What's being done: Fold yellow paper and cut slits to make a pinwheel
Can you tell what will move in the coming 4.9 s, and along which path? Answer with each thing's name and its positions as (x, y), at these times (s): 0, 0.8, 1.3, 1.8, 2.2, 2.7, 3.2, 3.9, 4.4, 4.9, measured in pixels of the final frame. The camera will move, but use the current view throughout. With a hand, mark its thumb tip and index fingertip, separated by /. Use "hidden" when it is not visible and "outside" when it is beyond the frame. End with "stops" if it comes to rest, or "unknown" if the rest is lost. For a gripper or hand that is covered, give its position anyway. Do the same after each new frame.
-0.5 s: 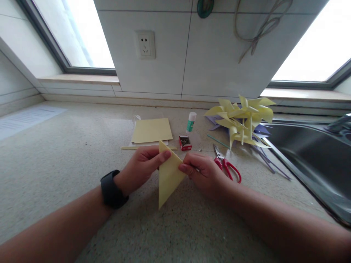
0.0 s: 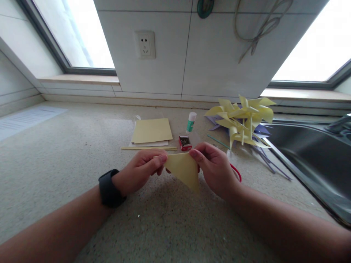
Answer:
folded yellow paper triangle: (185, 168) (181, 167) (174, 160) (164, 184) (161, 173) (158, 162) (173, 151) (174, 156) (175, 156) (181, 147)
left hand: (167, 156)/(163, 174) (168, 165)/(159, 175) (164, 158)/(155, 172) (170, 163)/(155, 176) (162, 152)/(152, 166) (158, 144)/(152, 157) (167, 151)/(168, 156) (176, 170)/(178, 168) (174, 171)/(173, 175) (174, 173)/(167, 178)
right hand: (189, 150)/(193, 158) (183, 156)/(188, 168) (181, 158)/(190, 171) (172, 175)/(188, 188) (178, 164)/(185, 180) (187, 152)/(190, 170) (176, 169)/(178, 172) (173, 168)/(169, 172) (189, 159)/(192, 178) (198, 146)/(199, 165)

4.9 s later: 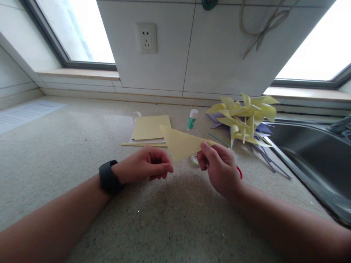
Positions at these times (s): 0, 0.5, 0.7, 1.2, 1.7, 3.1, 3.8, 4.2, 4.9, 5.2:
folded yellow paper triangle: (182, 144) (176, 143) (172, 145) (174, 147) (180, 176) (167, 154) (161, 142) (156, 142) (158, 145) (160, 146)
red-handled scissors: (239, 170) (239, 170) (239, 170) (239, 170) (239, 170) (239, 170) (229, 152) (198, 156) (202, 165) (204, 165)
left hand: (175, 170)/(168, 175) (168, 157)/(165, 169) (164, 155)/(160, 168) (165, 145)/(163, 151) (174, 161)/(166, 174) (171, 161)/(176, 158) (163, 146)/(169, 150) (152, 130)/(162, 146) (155, 132)/(163, 146) (159, 138)/(163, 145)
right hand: (200, 144)/(200, 162) (196, 145)/(195, 157) (192, 148)/(193, 141) (176, 165)/(175, 161) (189, 151)/(190, 165) (221, 159)/(234, 161) (231, 163)/(237, 161) (234, 163)/(206, 179) (223, 171)/(203, 185) (224, 170)/(206, 183)

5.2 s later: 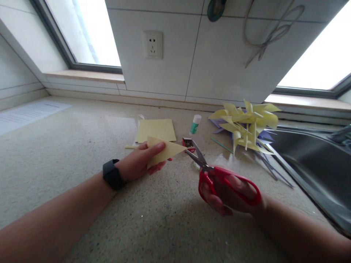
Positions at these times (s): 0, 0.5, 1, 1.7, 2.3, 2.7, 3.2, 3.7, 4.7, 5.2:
folded yellow paper triangle: (165, 151) (168, 157) (174, 165) (175, 167) (175, 166) (174, 165) (175, 166) (177, 169) (179, 172) (179, 173)
red-handled scissors: (213, 174) (227, 174) (227, 178) (226, 178) (223, 177) (220, 178) (217, 178) (216, 179) (213, 179) (211, 180)
left hand: (164, 143)/(167, 150) (167, 162)/(162, 170) (173, 169)/(170, 177) (175, 172)/(171, 181) (174, 170)/(170, 180) (172, 169)/(169, 180) (173, 169)/(169, 180) (175, 173)/(171, 183) (178, 178)/(175, 187) (178, 180)/(175, 188)
right hand: (230, 179)/(211, 191) (248, 183)/(225, 189) (244, 189)/(225, 195) (243, 190)/(223, 198) (241, 189)/(225, 195) (238, 189)/(225, 195) (234, 190)/(227, 193) (238, 191)/(225, 195) (236, 192)/(223, 197) (231, 191)/(223, 195)

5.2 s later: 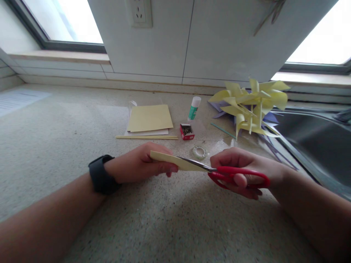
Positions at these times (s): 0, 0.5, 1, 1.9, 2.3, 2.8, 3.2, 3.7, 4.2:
folded yellow paper triangle: (177, 162) (177, 158) (182, 166) (184, 168) (183, 168) (183, 168) (178, 159) (178, 154) (179, 149)
red-handled scissors: (218, 172) (219, 171) (219, 174) (216, 175) (214, 174) (213, 174) (211, 172) (208, 167) (206, 164)
left hand: (176, 170)/(173, 179) (177, 161)/(190, 156) (180, 167)/(191, 171) (182, 170)/(196, 166) (182, 169)/(195, 169) (181, 169)/(195, 166) (179, 166)/(196, 156) (178, 158)/(192, 157) (179, 156)/(194, 142)
right hand: (240, 180)/(227, 184) (238, 182)/(228, 181) (232, 195)/(226, 183) (229, 198)/(222, 185) (224, 193)/(221, 185) (224, 190)/(222, 185) (217, 191)/(221, 183) (207, 184)/(218, 175) (206, 175)/(215, 172)

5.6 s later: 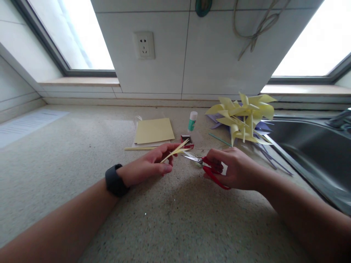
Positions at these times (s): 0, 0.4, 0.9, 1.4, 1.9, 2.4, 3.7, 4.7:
folded yellow paper triangle: (175, 151) (175, 149) (178, 151) (184, 159) (191, 170) (190, 179) (172, 166) (172, 171)
red-handled scissors: (206, 164) (207, 160) (209, 157) (205, 156) (209, 151) (202, 155) (228, 175) (228, 180)
left hand: (173, 169)/(184, 145) (176, 172)/(177, 148) (177, 169)/(174, 147) (183, 174)/(179, 153) (184, 183)/(166, 125) (183, 184)/(175, 180) (176, 168)/(181, 166) (175, 174)/(185, 177)
right hand: (206, 170)/(212, 170) (204, 170)/(210, 164) (205, 169)/(210, 164) (197, 167)/(200, 161) (195, 162)/(199, 158) (193, 169)/(192, 162) (241, 194)/(230, 182) (240, 199)/(232, 188)

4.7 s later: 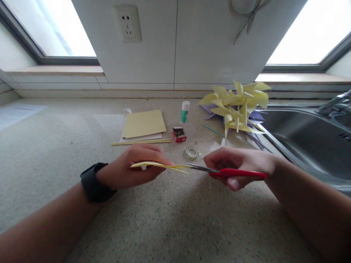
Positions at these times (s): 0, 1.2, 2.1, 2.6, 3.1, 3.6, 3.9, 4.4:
folded yellow paper triangle: (160, 166) (166, 163) (165, 161) (168, 164) (170, 166) (172, 168) (171, 168) (172, 172)
red-handled scissors: (220, 172) (222, 170) (220, 172) (218, 173) (217, 175) (215, 176) (213, 177) (212, 180)
left hand: (164, 169)/(174, 171) (166, 168)/(172, 175) (164, 164)/(181, 160) (168, 169)/(183, 164) (168, 171)/(184, 166) (170, 174)/(185, 172) (170, 174)/(186, 171) (173, 180)/(189, 174)
right hand: (232, 193)/(225, 180) (237, 188)/(229, 179) (231, 192)/(229, 179) (228, 194)/(226, 180) (230, 195)/(225, 183) (225, 199)/(224, 184) (222, 200)/(222, 185) (225, 206)/(222, 187)

